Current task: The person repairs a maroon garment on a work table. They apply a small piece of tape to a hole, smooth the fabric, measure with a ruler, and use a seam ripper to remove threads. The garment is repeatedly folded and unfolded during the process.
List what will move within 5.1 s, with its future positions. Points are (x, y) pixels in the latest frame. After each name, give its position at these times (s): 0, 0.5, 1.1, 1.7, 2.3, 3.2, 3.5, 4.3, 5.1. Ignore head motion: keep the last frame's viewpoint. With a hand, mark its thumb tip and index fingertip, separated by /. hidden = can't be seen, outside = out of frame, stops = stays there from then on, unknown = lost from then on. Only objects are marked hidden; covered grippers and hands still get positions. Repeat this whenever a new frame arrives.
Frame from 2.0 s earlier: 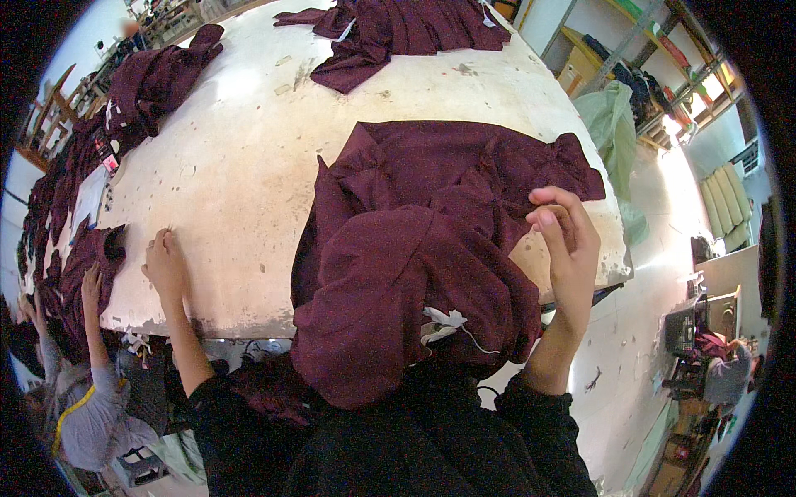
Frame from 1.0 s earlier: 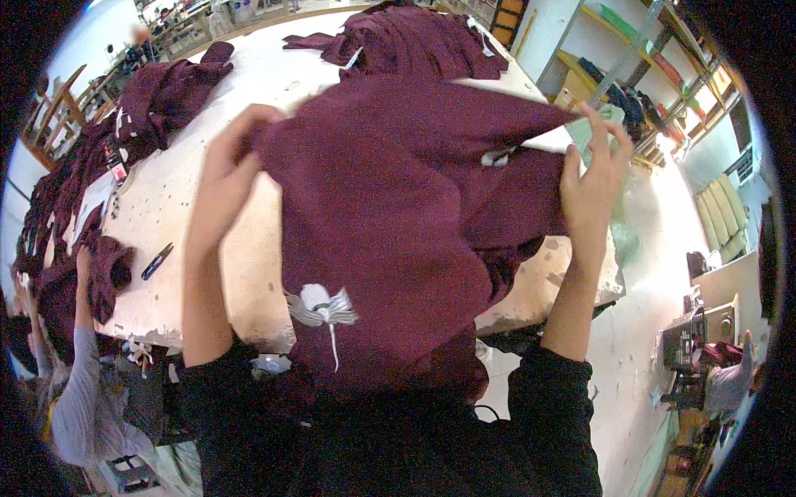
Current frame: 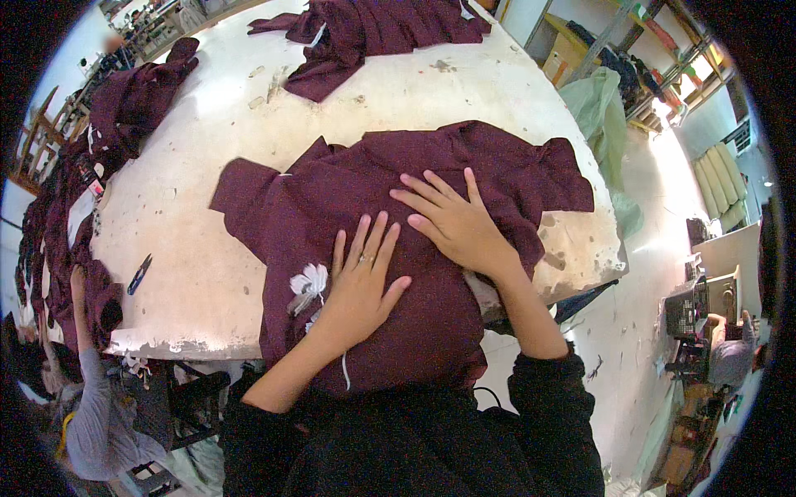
maroon garment with white flower embroidery: (386, 242) (376, 237) (374, 238) (376, 234) (384, 228) (365, 236) (349, 240) (353, 198) (362, 212)
left hand: (402, 278)/(392, 227) (386, 322)/(405, 286) (423, 345)/(441, 296) (385, 307)/(395, 290) (343, 138)/(338, 134) (239, 141)/(236, 134) (291, 336)/(267, 294) (351, 279)/(350, 258) (347, 319)/(350, 311)
right hand: (411, 220)/(399, 191) (417, 225)/(403, 199) (416, 223)/(402, 197) (426, 209)/(418, 190) (524, 197)/(531, 185) (613, 154)/(622, 123) (516, 210)/(509, 178) (498, 231)/(508, 217) (460, 303)/(466, 298)

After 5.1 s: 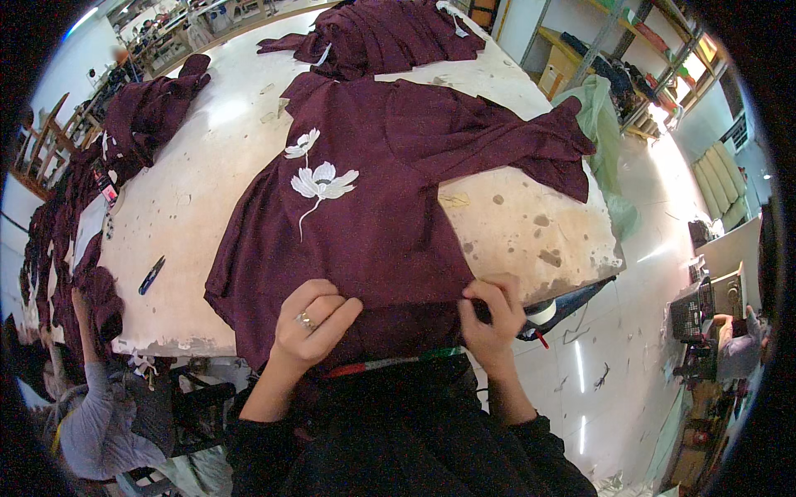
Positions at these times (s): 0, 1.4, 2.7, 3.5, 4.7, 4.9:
maroon garment with white flower embroidery: (367, 211) (352, 219) (354, 217) (354, 210) (384, 203) (378, 204)
left hand: (353, 311)/(356, 301) (394, 298)/(389, 280) (358, 321)/(358, 309) (273, 309)/(270, 276) (366, 267)/(355, 270) (340, 264)/(332, 268)
right hand: (461, 298)/(466, 291) (402, 313)/(399, 290) (491, 204)/(492, 189) (546, 216)/(548, 211) (557, 182)/(557, 192) (564, 178)/(564, 190)

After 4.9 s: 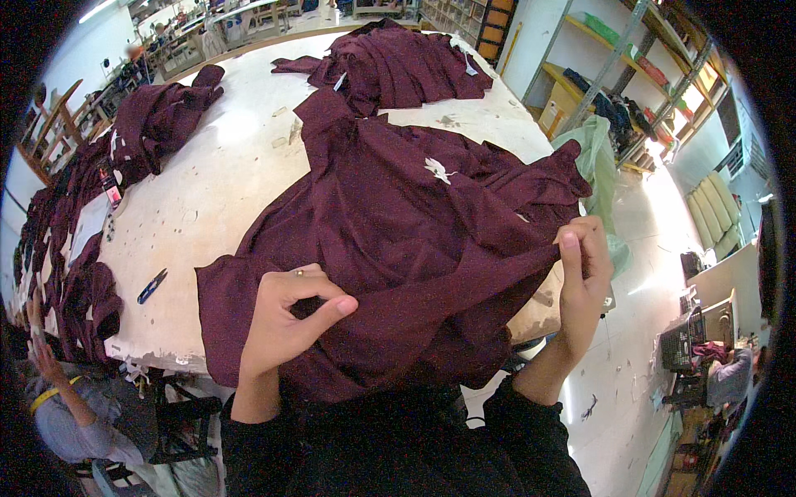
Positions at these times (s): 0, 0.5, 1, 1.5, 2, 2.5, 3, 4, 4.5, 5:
maroon garment with white flower embroidery: (392, 248) (400, 244) (383, 250) (384, 247) (366, 256) (363, 257) (385, 250) (389, 251) stops
left hand: (352, 302)/(344, 305) (325, 287)/(318, 290) (340, 297)/(332, 297) (296, 288)/(293, 294) (362, 457)/(374, 435) outside/(408, 490) outside (356, 371)/(362, 356) (329, 346)/(326, 340) (293, 311)/(293, 319)
right hand: (562, 231)/(561, 241) (581, 226)/(583, 227) (519, 245)/(518, 256) (569, 243)/(562, 257) (467, 231)/(461, 214) (352, 367)/(336, 351) (409, 377)/(397, 369) (375, 374)/(383, 347) (457, 355)/(458, 342) (473, 326)/(470, 326)

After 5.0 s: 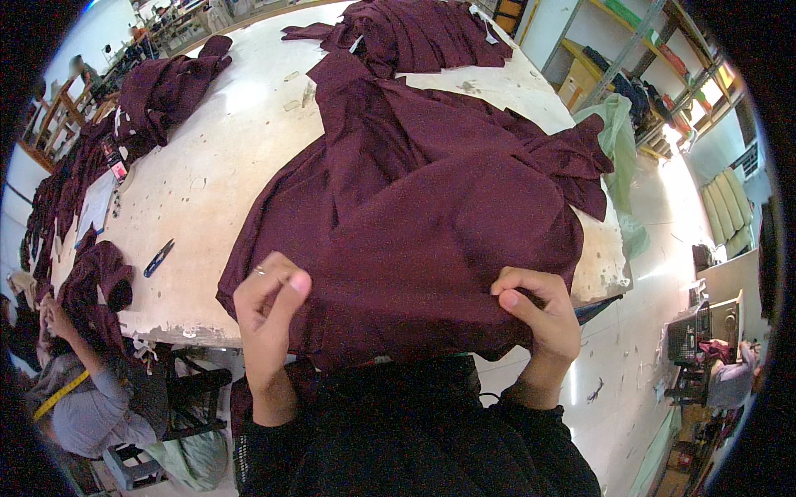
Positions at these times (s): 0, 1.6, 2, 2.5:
left hand: (306, 276)/(306, 285) (218, 287)/(233, 301) (366, 316)/(364, 300) (351, 299)/(354, 302)
right hand: (496, 296)/(493, 296) (536, 272)/(529, 263) (402, 343)/(397, 331) (437, 319)/(434, 244)

